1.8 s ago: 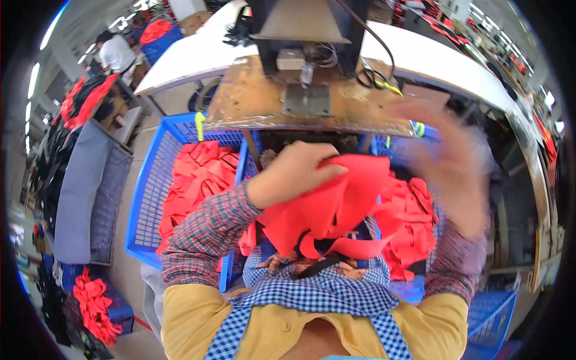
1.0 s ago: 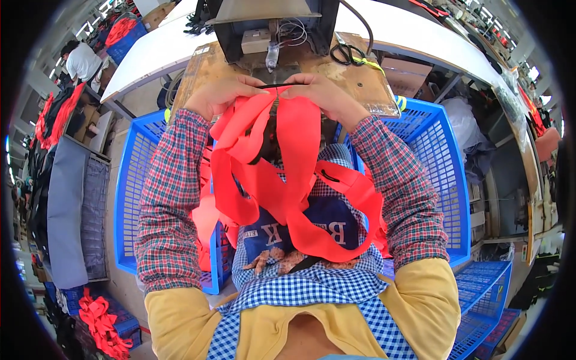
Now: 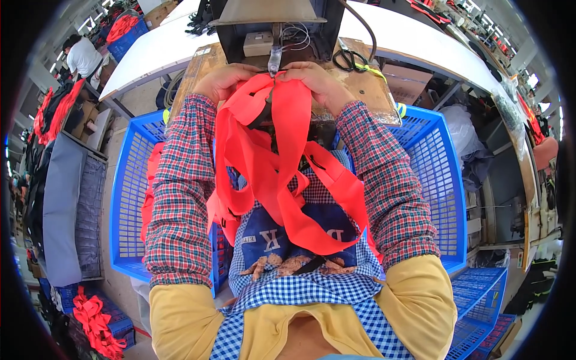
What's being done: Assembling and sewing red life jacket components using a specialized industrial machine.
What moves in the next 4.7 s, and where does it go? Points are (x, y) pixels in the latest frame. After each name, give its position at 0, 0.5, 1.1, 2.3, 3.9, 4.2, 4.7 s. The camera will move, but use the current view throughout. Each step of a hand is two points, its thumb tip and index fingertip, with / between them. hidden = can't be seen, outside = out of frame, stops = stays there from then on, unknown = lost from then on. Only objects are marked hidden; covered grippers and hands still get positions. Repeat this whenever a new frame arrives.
bunch of red straps with black trim: (248, 144) (219, 146) (333, 188) (366, 205) (244, 141) (243, 143) (237, 137)
red fabric strap loop: (311, 180) (369, 126) hidden hidden hidden hidden hidden
left hand: (258, 73)/(266, 73) (210, 84)/(220, 79) (370, 108)/(367, 91) (390, 154)/(383, 129) (258, 83)/(261, 78) (259, 79)/(263, 76) (235, 69)/(241, 67)
right hand: (282, 76)/(277, 73) (422, 44)/(417, 42) (378, 138)/(352, 120) (459, 140)/(476, 109) (279, 84)/(276, 83) (280, 79)/(276, 80) (305, 74)/(300, 66)

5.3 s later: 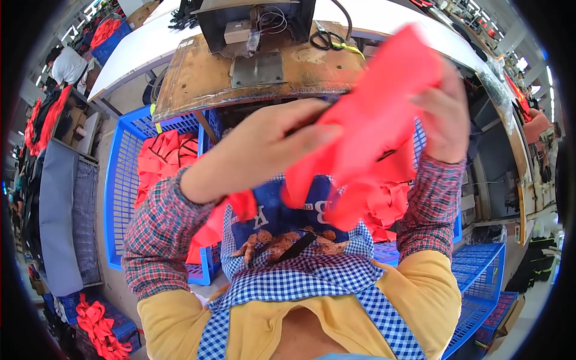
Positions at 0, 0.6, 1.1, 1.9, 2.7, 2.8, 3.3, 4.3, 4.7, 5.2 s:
bunch of red straps with black trim: (328, 153) (276, 173) (258, 156) (232, 116) (233, 119) (234, 119) (203, 122) (198, 160) (222, 165) (408, 198)
red fabric strap loop: (387, 108) (355, 184) (323, 167) (305, 147) (306, 144) (306, 144) (373, 98) hidden hidden hidden
left hand: (335, 134)/(329, 126) (299, 131)/(271, 133) (276, 114)/(273, 106) (247, 65)/(248, 66) (245, 59)/(248, 57) (244, 58)/(248, 57) (179, 78)/(186, 75) (175, 114)/(177, 106) (211, 103)/(217, 99) (357, 189)/(377, 150)
right hand: (408, 86)/(394, 63) (324, 129)/(320, 109) (296, 105)/(293, 95) (263, 64)/(264, 62) (262, 56)/(264, 54) (262, 56)/(264, 54) (416, 21)/(425, 18) (365, 75)/(372, 88) (323, 91)/(329, 85) (516, 144)/(483, 123)

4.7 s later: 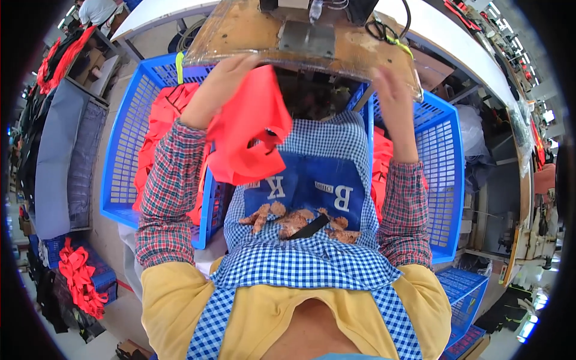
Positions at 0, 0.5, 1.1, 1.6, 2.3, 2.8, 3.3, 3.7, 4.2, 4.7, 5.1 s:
bunch of red straps with black trim: (250, 126) (450, 202) (353, 179) (309, 160) (276, 145) (307, 150) (277, 110) (263, 93) (267, 90) (270, 87) (272, 86)
red fabric strap loop: hidden hidden hidden (381, 216) (373, 219) (376, 160) (328, 115) (312, 104) (315, 100) (317, 100) (319, 98)
left hand: (254, 59)/(260, 57) (417, 181)/(442, 149) (376, 151)/(382, 143) (291, 167)/(274, 134) (303, 86)/(297, 73) (344, 113)/(336, 103) (307, 55)/(310, 53) (295, 35)/(298, 32) (294, 30)/(298, 29) stops
right hand: (373, 77)/(378, 74) (540, 184)/(519, 156) (405, 161)/(412, 147) (383, 183)/(404, 178) (406, 167)/(414, 156) (365, 113)/(361, 97) (328, 62)/(329, 56) (311, 39)/(310, 40) (311, 32)/(308, 32) (315, 29)/(310, 30) (315, 27)/(310, 28)

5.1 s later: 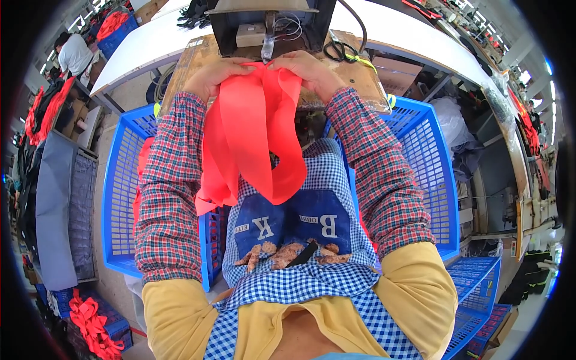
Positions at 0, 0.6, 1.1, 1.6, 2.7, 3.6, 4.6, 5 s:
bunch of red straps with black trim: (241, 133) (280, 155) (282, 191) (237, 145) (231, 128) (186, 170) (272, 178) (386, 232)
red fabric strap loop: (288, 135) (310, 163) (342, 205) (318, 173) (301, 157) (389, 144) hidden hidden
left hand: (253, 69)/(257, 66) (303, 113)/(303, 107) (314, 169)/(295, 160) (257, 98)/(259, 96) (249, 69)/(251, 67) (169, 111)/(180, 113) (290, 142)/(287, 137) (372, 219)/(359, 211)
right hand: (271, 65)/(267, 67) (318, 125)/(314, 110) (344, 145)/(335, 122) (285, 100)/(283, 92) (272, 68)/(268, 68) (442, 76)/(444, 73) (301, 163)/(305, 130) (453, 182)/(447, 155)

